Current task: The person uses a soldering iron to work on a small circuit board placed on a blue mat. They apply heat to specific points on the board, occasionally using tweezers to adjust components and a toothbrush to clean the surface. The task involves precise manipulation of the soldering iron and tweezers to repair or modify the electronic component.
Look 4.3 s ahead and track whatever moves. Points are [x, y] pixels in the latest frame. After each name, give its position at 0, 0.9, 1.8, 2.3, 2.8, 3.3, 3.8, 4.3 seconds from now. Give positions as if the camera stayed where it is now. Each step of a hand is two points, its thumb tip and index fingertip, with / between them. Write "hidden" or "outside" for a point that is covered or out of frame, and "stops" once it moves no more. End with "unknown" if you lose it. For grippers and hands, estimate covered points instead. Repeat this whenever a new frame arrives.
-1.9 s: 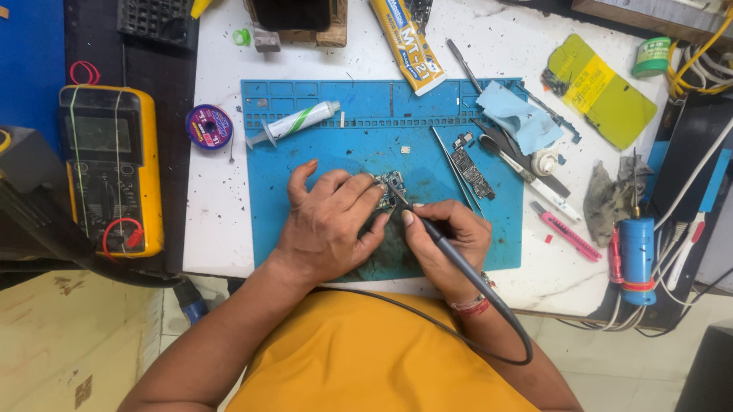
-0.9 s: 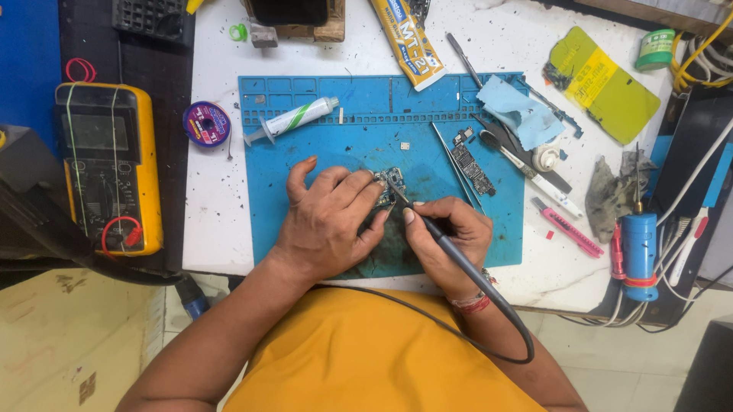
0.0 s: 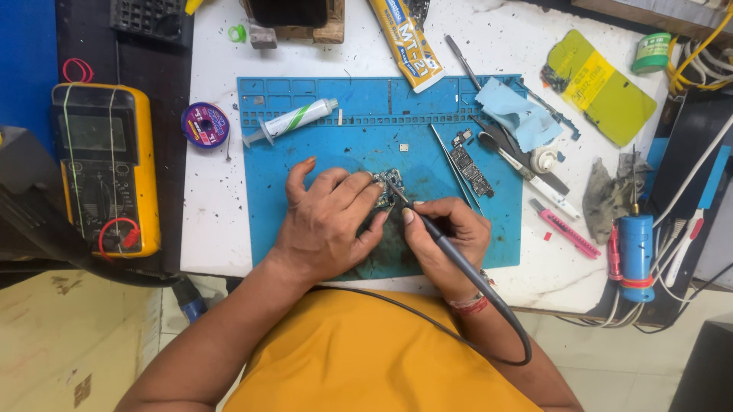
right hand: [408, 211]/[418, 209] [418, 214]/[429, 206] [423, 215]/[435, 205] [416, 213]/[425, 211] stops

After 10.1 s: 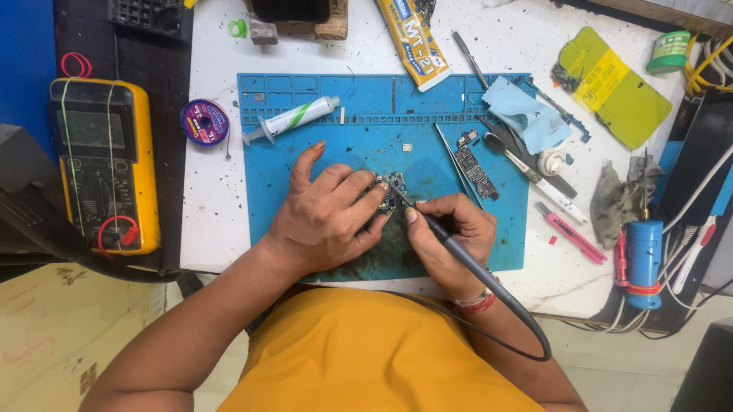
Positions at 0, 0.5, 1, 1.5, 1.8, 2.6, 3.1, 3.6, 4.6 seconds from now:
grey soldering iron: [460, 253] [465, 256] [489, 252] [498, 259] [505, 258] [458, 263] [457, 260] [456, 261] [448, 263]
small green circuit board: [389, 190] [389, 191] [385, 204] [388, 215] [386, 224] [380, 183] stops
left hand: [383, 217]/[380, 190] [383, 219]/[381, 191] [375, 220]/[386, 180] [371, 229]/[392, 177] [362, 236]/[399, 191] [364, 216]/[360, 196] [364, 214]/[367, 198] [359, 216]/[370, 193] [356, 211]/[347, 195]
right hand: [414, 210]/[422, 209] [416, 211]/[425, 208] [457, 206]/[470, 196] [471, 210]/[482, 200] [481, 211]/[492, 199] [407, 221]/[417, 216] [411, 219]/[420, 215] [410, 219]/[421, 215] [401, 220]/[413, 218]

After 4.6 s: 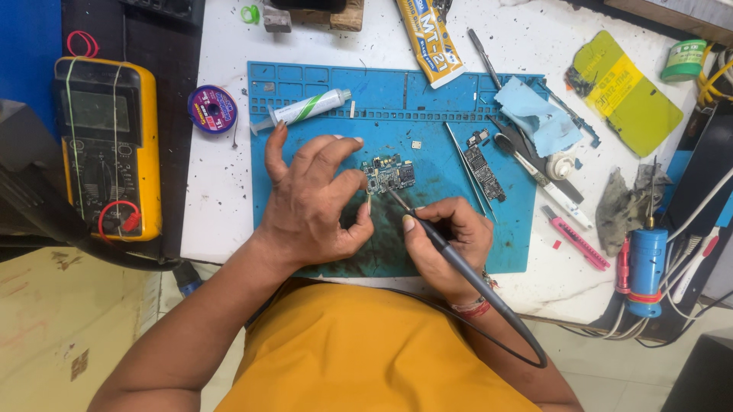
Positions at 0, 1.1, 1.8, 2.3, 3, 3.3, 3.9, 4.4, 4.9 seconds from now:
grey soldering iron: [457, 261] [462, 260] [455, 256] [453, 257] [464, 256] [460, 260] [416, 249] [427, 243] [463, 253]
small green circuit board: [388, 175] [388, 175] [388, 174] [387, 174] [386, 175] [388, 177] [388, 198] [391, 202] [407, 199]
left hand: [365, 206]/[357, 189] [375, 208]/[370, 194] [369, 209]/[373, 192] [369, 211]/[372, 191] [367, 208]/[373, 185] [371, 208]/[374, 171] [357, 206]/[383, 168] [355, 226]/[363, 201] [408, 247]/[403, 207]
right hand: [410, 217]/[423, 215] [414, 215]/[427, 218] [408, 213]/[419, 213] [406, 213]/[418, 213] [430, 214]/[445, 209] [430, 219]/[446, 209] [390, 221]/[403, 181] [392, 216]/[420, 189] [411, 230]/[462, 184]

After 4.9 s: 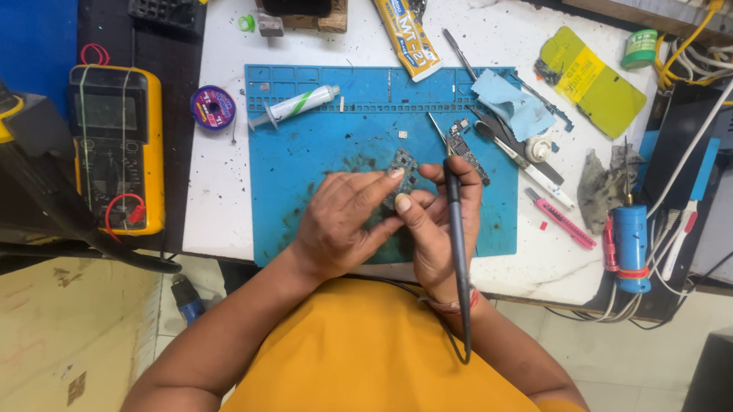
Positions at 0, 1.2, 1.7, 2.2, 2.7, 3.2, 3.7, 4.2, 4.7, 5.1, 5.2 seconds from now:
small green circuit board: [401, 174] [383, 170] [384, 165] stops
left hand: [404, 219]/[397, 176] [389, 194]/[380, 149] [390, 191]/[381, 146] stops
right hand: [407, 204]/[451, 160] [434, 189]/[441, 168] [420, 195]/[430, 190] stops

